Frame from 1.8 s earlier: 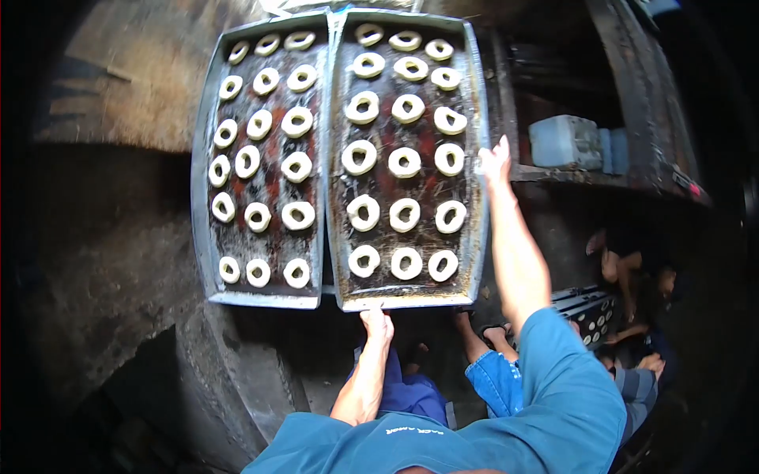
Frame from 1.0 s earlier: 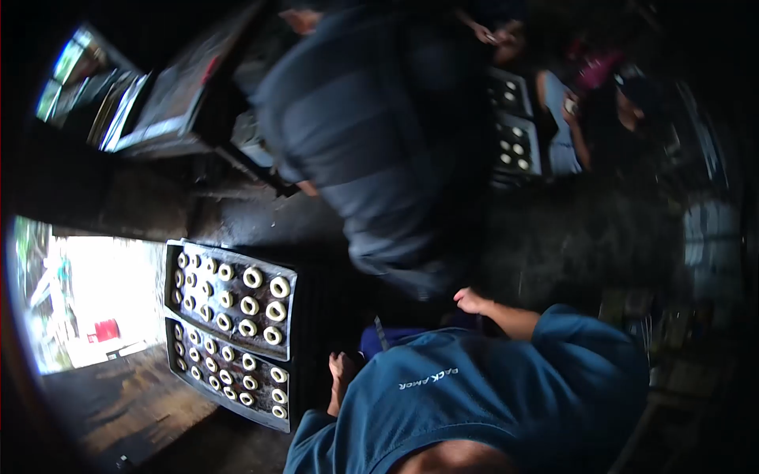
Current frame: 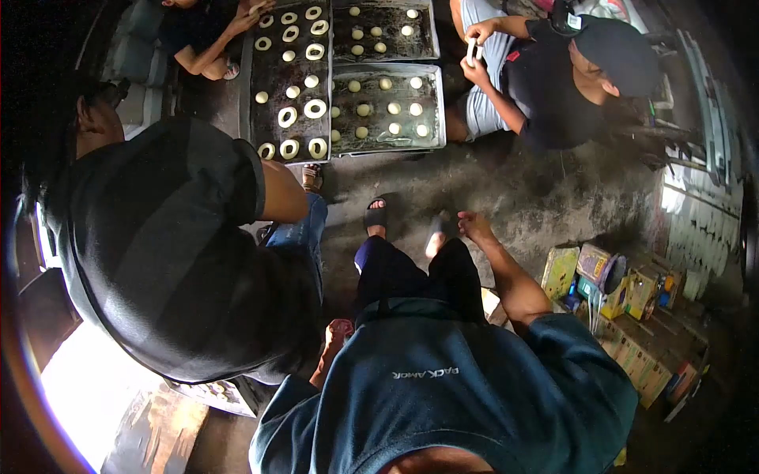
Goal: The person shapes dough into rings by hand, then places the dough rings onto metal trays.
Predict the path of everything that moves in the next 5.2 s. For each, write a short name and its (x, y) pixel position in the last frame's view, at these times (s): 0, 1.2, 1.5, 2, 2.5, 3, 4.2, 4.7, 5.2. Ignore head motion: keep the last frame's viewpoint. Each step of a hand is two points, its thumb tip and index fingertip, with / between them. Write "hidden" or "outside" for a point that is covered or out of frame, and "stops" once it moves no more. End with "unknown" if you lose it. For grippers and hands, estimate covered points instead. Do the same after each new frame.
pale dough piece: (422, 130) (438, 129) (417, 98) (426, 115) (414, 116) (429, 114) (430, 130) stops
pale dough piece: (416, 109) (416, 109) (416, 109) (416, 109) (416, 109) (416, 109) (420, 112) (422, 119) (418, 130)
left hand: (337, 316)/(340, 313) (439, 131)/(434, 126) (426, 113)/(414, 101) (434, 134)/(424, 118) (425, 131)/(423, 128) (423, 134)/(419, 124) (421, 129)/(416, 123) (429, 134)/(422, 119) (421, 137)/(423, 132)
right hand: (461, 221)/(456, 216) (453, 104)/(448, 97) (436, 110)/(429, 95) (432, 124)/(428, 112) (436, 126)/(431, 126) (443, 126)/(441, 126) (426, 122)/(422, 114) (430, 123)/(425, 112) (434, 132)/(429, 133)

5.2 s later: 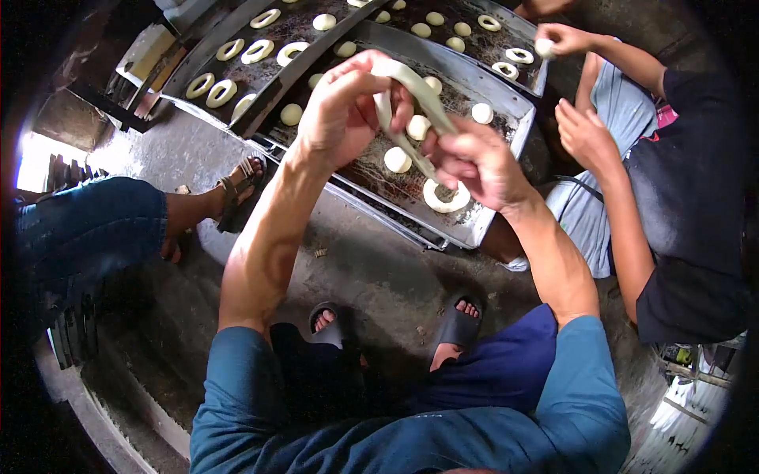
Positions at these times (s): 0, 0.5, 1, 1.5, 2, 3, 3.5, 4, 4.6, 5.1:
pale dough piece: (414, 114) (452, 119) (467, 155) stops
pale dough piece: (482, 114) (482, 114) (482, 114) (457, 123) (457, 95) (475, 101) (487, 112) stops
pale dough piece: (397, 160) (397, 160) (397, 160) (397, 160) (397, 160) (397, 160) (397, 160) (407, 158) (466, 114) (468, 109)
left hand: (399, 88)/(419, 85) (405, 113)/(395, 86) (385, 100)/(376, 76) (419, 130)/(413, 109) (457, 119)/(433, 78) (419, 106)/(413, 89) (396, 120)/(396, 112) (415, 149)/(410, 135) (472, 134)/(459, 98) (466, 112)/(464, 103)
right hand: (460, 122)/(442, 122) (452, 119)/(458, 128) (473, 127)/(484, 140) (458, 121)/(463, 107) (456, 87)/(463, 59) (465, 87)/(476, 98) (488, 98)/(493, 107) (462, 152)/(458, 135) (475, 123)/(476, 90) (496, 131)/(482, 119)

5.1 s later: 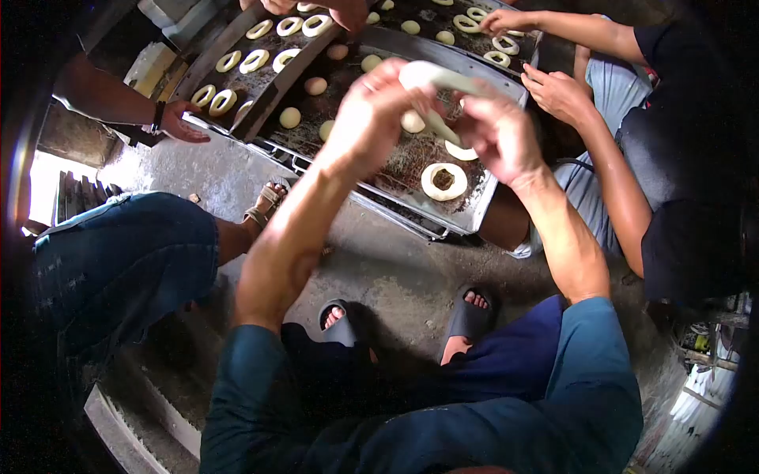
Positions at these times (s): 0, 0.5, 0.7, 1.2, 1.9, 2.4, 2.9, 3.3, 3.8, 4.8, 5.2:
pale dough piece: (441, 92) (460, 130) (427, 121) (377, 160) (382, 164) stops
pale dough piece: (413, 120) (413, 120) (413, 120) (413, 120) (406, 124) (404, 98) (433, 93) (382, 97) (393, 104) (411, 123) (411, 123)
pale dough piece: (422, 82) (422, 82) (422, 82) (422, 82) (422, 82) (422, 82) (422, 82) (422, 82) (416, 84) (402, 91) (436, 87)
left hand: (429, 91)/(430, 85) (430, 136)/(437, 129) (385, 112)/(391, 102) (315, 72)/(328, 64) (356, 107)/(359, 98) (396, 99)/(387, 71) (413, 120)/(417, 115) (354, 78)/(369, 85) (304, 72)/(310, 65) (383, 100)/(371, 75) (408, 94)/(413, 90)
right hand: (468, 108)/(452, 98) (483, 110)/(474, 112) (446, 119)/(448, 121) (369, 131)/(380, 144) (402, 127)/(412, 121) (405, 101)/(405, 82) (445, 61)/(429, 59) (409, 94)/(409, 102) (384, 85)/(390, 93) (394, 96)/(394, 82) (438, 62)/(432, 55)

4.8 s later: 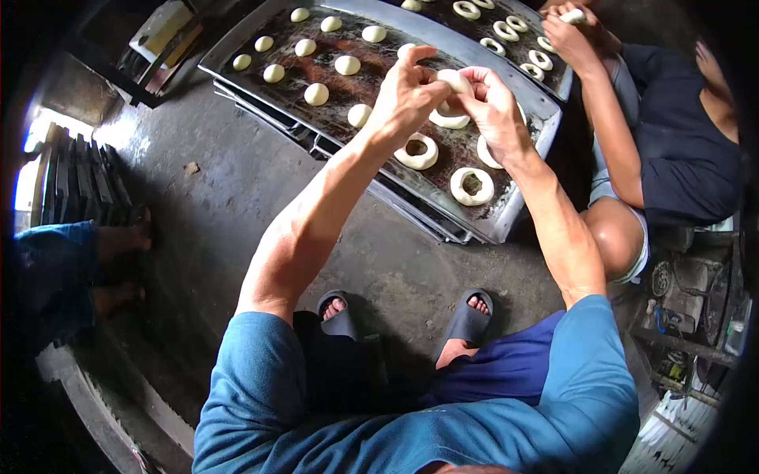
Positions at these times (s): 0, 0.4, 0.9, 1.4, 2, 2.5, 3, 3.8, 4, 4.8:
pale dough piece: (452, 83) (501, 90) (468, 70) (465, 72) (478, 91) stops
pale dough piece: (359, 115) (359, 115) (359, 115) (359, 115) (374, 132) (449, 67) (487, 59) (480, 79) (430, 100) (371, 123)
left hand: (448, 90)/(434, 60) (495, 93)/(495, 90) (440, 50)/(453, 51) (359, 53)/(364, 50) (373, 136)/(376, 124) (453, 74)/(433, 43) (467, 65)/(467, 48) (432, 34)/(422, 32) outside outside
right hand: (461, 88)/(461, 74) (519, 68)/(511, 58) (513, 60)/(499, 74) (470, 42)/(467, 59) (479, 83)/(477, 80) (464, 75)/(455, 53) (504, 41)/(493, 39) (481, 67)/(487, 74) (412, 78)/(417, 91) (395, 89)/(403, 92)

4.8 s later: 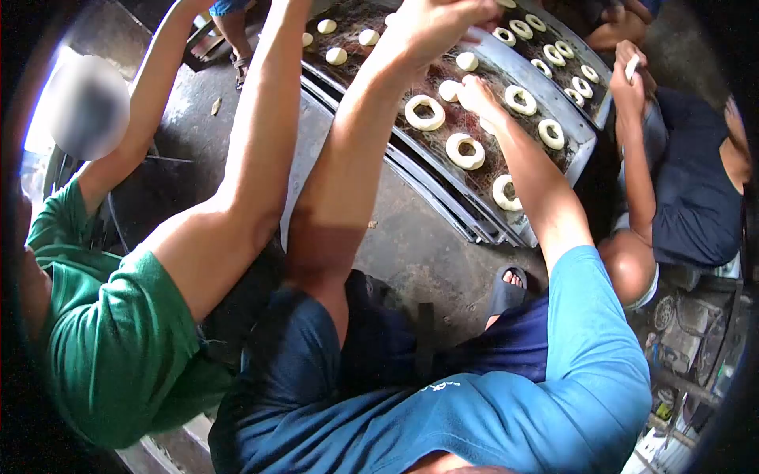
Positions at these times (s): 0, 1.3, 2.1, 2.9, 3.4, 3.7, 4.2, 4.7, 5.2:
pale dough piece: (451, 90) (509, 126) (519, 154) (463, 65) (455, 89) stops
pale dough piece: (466, 60) (466, 60) (466, 60) (466, 60) (466, 60) (466, 66) (476, 115) (565, 108) (529, 105)
left hand: (489, 13)/(489, 12) (519, 139)/(501, 93) (550, 120)/(536, 143) (498, 141)/(474, 107) (463, 136)/(441, 111) (456, 119)/(436, 99) (496, 119)/(464, 87) (574, 137)/(566, 132) (517, 120)/(497, 101)
right hand: (458, 89)/(464, 94) (527, 114)/(521, 88) (542, 139)/(530, 151) (449, 50)/(457, 59) (480, 53)/(485, 59) (465, 62)/(469, 60) (502, 118)/(488, 93) (572, 84)/(550, 70) (548, 83)/(547, 91)

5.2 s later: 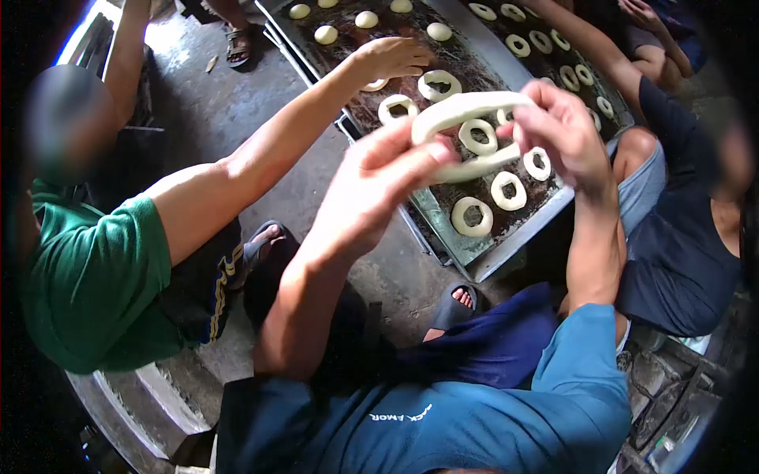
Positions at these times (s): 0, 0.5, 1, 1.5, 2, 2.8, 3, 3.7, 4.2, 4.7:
pale dough piece: (472, 134) (467, 62) stops
pale dough piece: (366, 19) (366, 19) (366, 19) (359, 16) (380, 72) (502, 149) (463, 155) (389, 26) (370, 31) (370, 31)
pale dough piece: (325, 34) (325, 34) (325, 34) (325, 34) (325, 34) (325, 34) (325, 34) (325, 34) (325, 34) (339, 57)
left hand: (438, 155)/(432, 121) (417, 162)/(421, 127) (376, 133)/(382, 99) (325, 111)/(331, 107) (352, 92)/(328, 72) (500, 186)/(497, 157) (468, 185)/(471, 168) (393, 142)/(384, 100) (347, 106)/(344, 80) (326, 84)/(295, 60)
right hand: (510, 109)/(508, 118) (475, 33)/(474, 52) (438, 38)/(447, 44) (356, 10)/(364, 9) (380, 68)/(381, 47) (516, 128)/(502, 107) (510, 111)/(479, 122) (382, 5)/(389, 23) (350, 13)/(356, 16) (319, 43)/(326, 37)

